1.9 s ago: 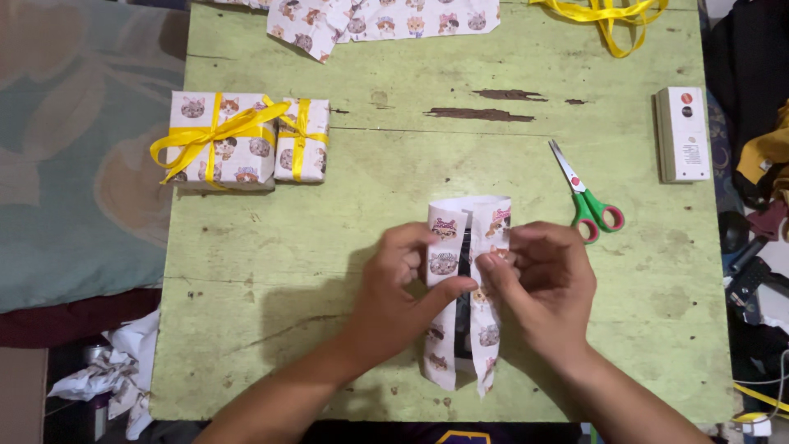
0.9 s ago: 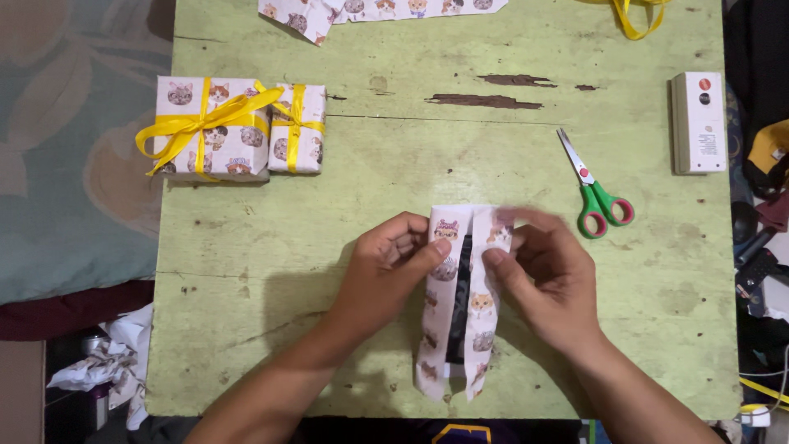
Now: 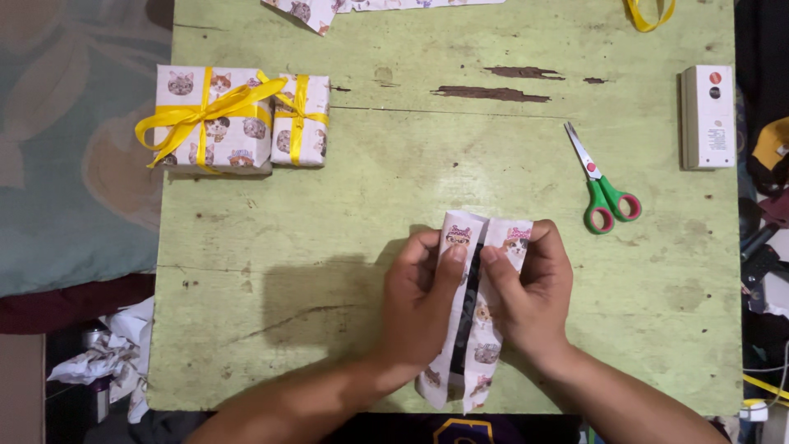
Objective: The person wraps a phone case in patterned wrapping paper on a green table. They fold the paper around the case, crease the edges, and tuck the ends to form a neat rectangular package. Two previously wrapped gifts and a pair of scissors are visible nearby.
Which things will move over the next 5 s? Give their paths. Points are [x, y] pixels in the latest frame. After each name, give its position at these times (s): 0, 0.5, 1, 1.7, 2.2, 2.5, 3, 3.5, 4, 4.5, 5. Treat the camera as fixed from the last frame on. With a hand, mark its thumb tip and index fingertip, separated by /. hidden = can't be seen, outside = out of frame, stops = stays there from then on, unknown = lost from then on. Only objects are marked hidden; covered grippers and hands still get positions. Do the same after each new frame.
cat-patterned wrapping paper sheet: [476, 308] [476, 303] [489, 307] [471, 301] [472, 298] [471, 300] [468, 302] [447, 290] [491, 297] [484, 308] [492, 309]
black phone case: [467, 308] [465, 303] [468, 317] [490, 324] [487, 324] [488, 327] [485, 327] [471, 297] [473, 302] [468, 310] [475, 313]
left hand: [461, 250]/[467, 251] [455, 245]/[462, 241] [469, 257]/[473, 228] [489, 281]/[482, 255] [486, 282]/[476, 253] [486, 284]/[483, 260] [488, 283]/[485, 264] [451, 246]/[448, 224] [458, 265]/[444, 242] [458, 259]/[439, 238] [468, 272]/[449, 258]
right hand: [491, 250]/[505, 244] [485, 250]/[522, 221] [489, 258]/[511, 207] [527, 246]/[512, 239] [519, 276]/[518, 245] [512, 270]/[505, 255] [510, 271]/[509, 265] [542, 247]/[557, 215] [515, 265]/[535, 242] [499, 264]/[532, 245] [521, 261]/[558, 240]

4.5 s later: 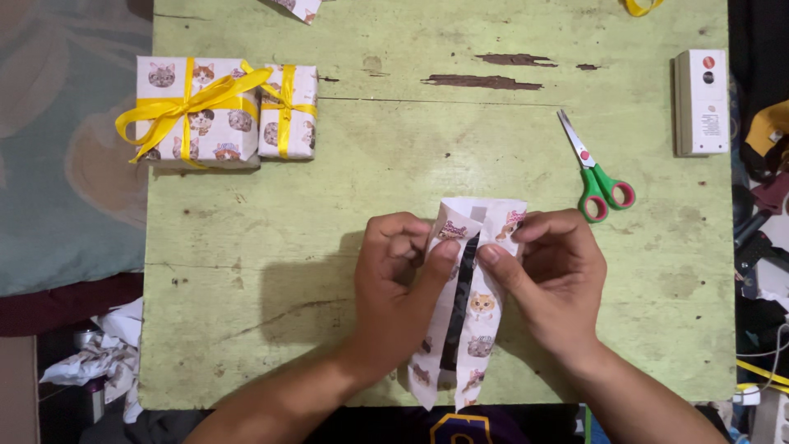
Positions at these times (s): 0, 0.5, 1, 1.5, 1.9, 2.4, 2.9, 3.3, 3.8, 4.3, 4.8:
cat-patterned wrapping paper sheet: [476, 300] [484, 300] [485, 302] [483, 299] [488, 308] [491, 325] [481, 296] [481, 304] [474, 312] [482, 305] [454, 330]
black phone case: [460, 302] [467, 305] [469, 304] [466, 296] [466, 312] [465, 331] [460, 299] [465, 303] [458, 307] [460, 305] [473, 341]
left hand: [448, 251]/[429, 229] [459, 263]/[439, 249] [463, 263]/[452, 232] [456, 246]/[456, 232] [465, 263]/[437, 235] [478, 284]/[463, 245] [451, 245]/[446, 201] [454, 244]/[460, 230] [451, 248]/[453, 230] [457, 247]/[437, 214] [485, 291]/[467, 262]
right hand: [491, 254]/[524, 234] [513, 250]/[550, 228] [512, 253]/[522, 241] [504, 240]/[503, 224] [508, 267]/[513, 246] [509, 287]/[486, 259] [500, 252]/[506, 188] [490, 243]/[490, 218] [478, 244]/[484, 225] [486, 258]/[515, 200] [500, 284]/[504, 274]

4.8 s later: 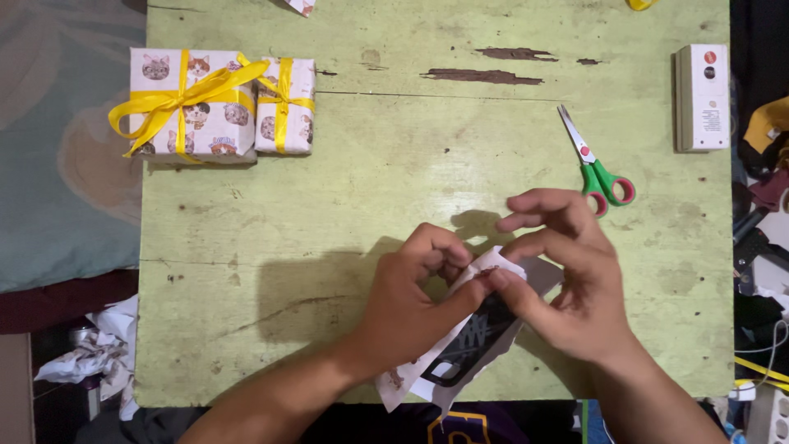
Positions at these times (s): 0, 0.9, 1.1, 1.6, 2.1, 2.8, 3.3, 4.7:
cat-patterned wrapping paper sheet: [454, 326] [453, 333] [445, 300] [463, 292] [465, 291] [473, 295] [477, 306] [461, 281]
black phone case: [473, 337] [478, 337] [470, 308] [446, 292] [446, 291] [456, 295] [460, 299] [446, 283]
left hand: [486, 286]/[467, 257] [494, 285]/[475, 251] [465, 249]/[446, 210] [445, 227]/[428, 200] [449, 238]/[432, 238] [456, 237]/[458, 225] [457, 243]/[457, 231] [443, 243]/[444, 213]
right hand: [501, 279]/[504, 268] [502, 238]/[502, 217] [590, 189]/[548, 162] [472, 252]/[499, 172] [476, 257]/[486, 227] [484, 260]/[514, 174] [488, 259]/[492, 205] [470, 249]/[480, 238]

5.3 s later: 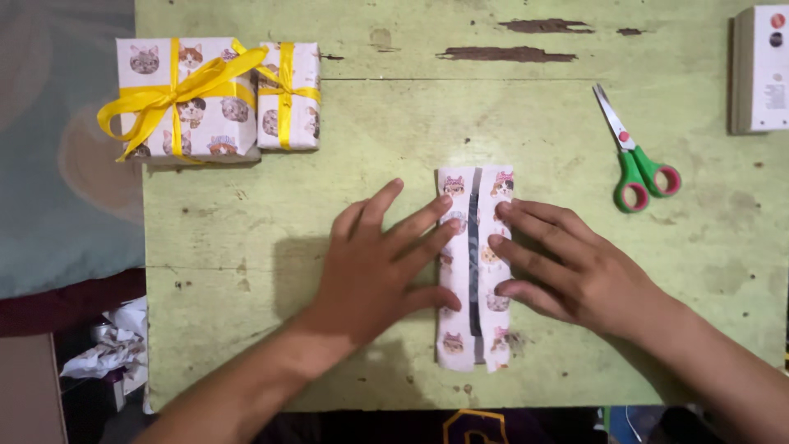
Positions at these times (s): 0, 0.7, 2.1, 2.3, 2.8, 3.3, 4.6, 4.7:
cat-patterned wrapping paper sheet: [483, 268] [475, 261] [483, 251] stops
black phone case: [473, 265] [466, 262] [469, 251] [472, 256] [469, 248] [466, 254] [471, 237] [468, 238]
left hand: [458, 301]/[455, 223] [470, 294]/[471, 219] [469, 276]/[475, 232] [474, 279]/[484, 231] [469, 272]/[476, 226] [463, 282]/[471, 231] [471, 278]/[480, 231] [472, 280]/[481, 230]
right hand: [502, 291]/[495, 237] [494, 275]/[481, 236] [529, 181]/[527, 158] [479, 156]/[474, 127] [453, 155]/[459, 129] [439, 168]/[424, 135] [452, 96]/[473, 82] [494, 108]/[534, 101]

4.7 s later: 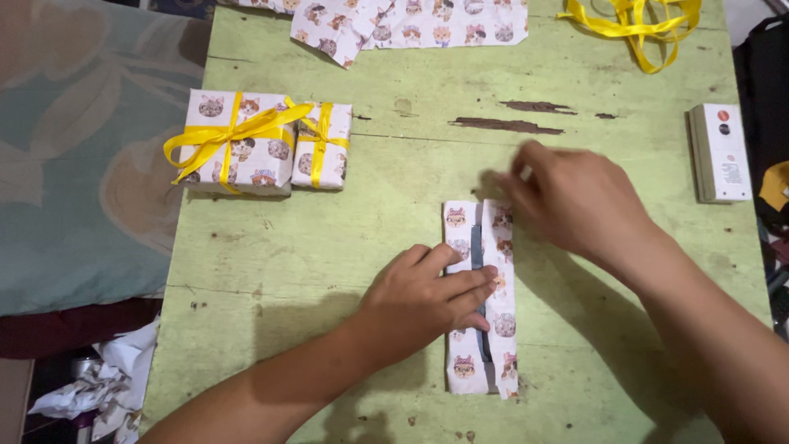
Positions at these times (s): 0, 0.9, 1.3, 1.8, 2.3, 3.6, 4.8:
cat-patterned wrapping paper sheet: [493, 301] [494, 278] [484, 283] [487, 315] [470, 330] [489, 348] [513, 368]
black phone case: [480, 291] [473, 277] [472, 283] [476, 313] [484, 328] [479, 341] [496, 372]
left hand: [484, 331]/[490, 284] [443, 269]/[447, 242] [449, 278]/[446, 224] [453, 300]/[449, 233] [459, 289]/[454, 251] [468, 318]/[477, 275] [487, 354]/[468, 307]
right hand: [497, 186]/[528, 184] [506, 272]/[509, 235] [494, 283]/[516, 259] [491, 316]/[509, 245] [513, 268]/[505, 243] [507, 289]/[505, 266] [514, 333]/[526, 294]

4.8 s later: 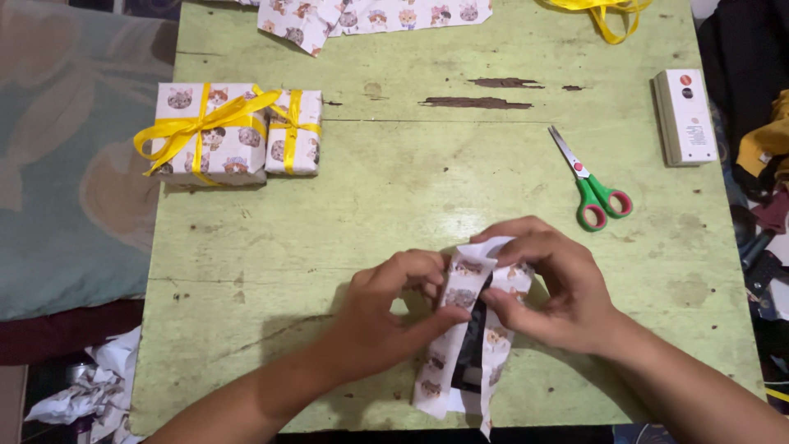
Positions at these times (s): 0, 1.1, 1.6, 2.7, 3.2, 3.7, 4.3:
cat-patterned wrapping paper sheet: [488, 331] [487, 317] [480, 308] [476, 315] [479, 310] [480, 314] [481, 322]
black phone case: [472, 335] [472, 317] [465, 310] [463, 313] stops
left hand: [463, 319]/[443, 275] [455, 300]/[434, 247] [449, 293]/[443, 250] [451, 295]/[426, 240] [452, 289]/[440, 246] [452, 292]/[442, 245] [452, 289]/[436, 244]
right hand: [489, 298]/[497, 258] [496, 284]/[540, 218] [498, 269]/[521, 226] [491, 269]/[520, 227] [488, 270]/[487, 240] [488, 272]/[487, 246] [489, 272]/[487, 254]

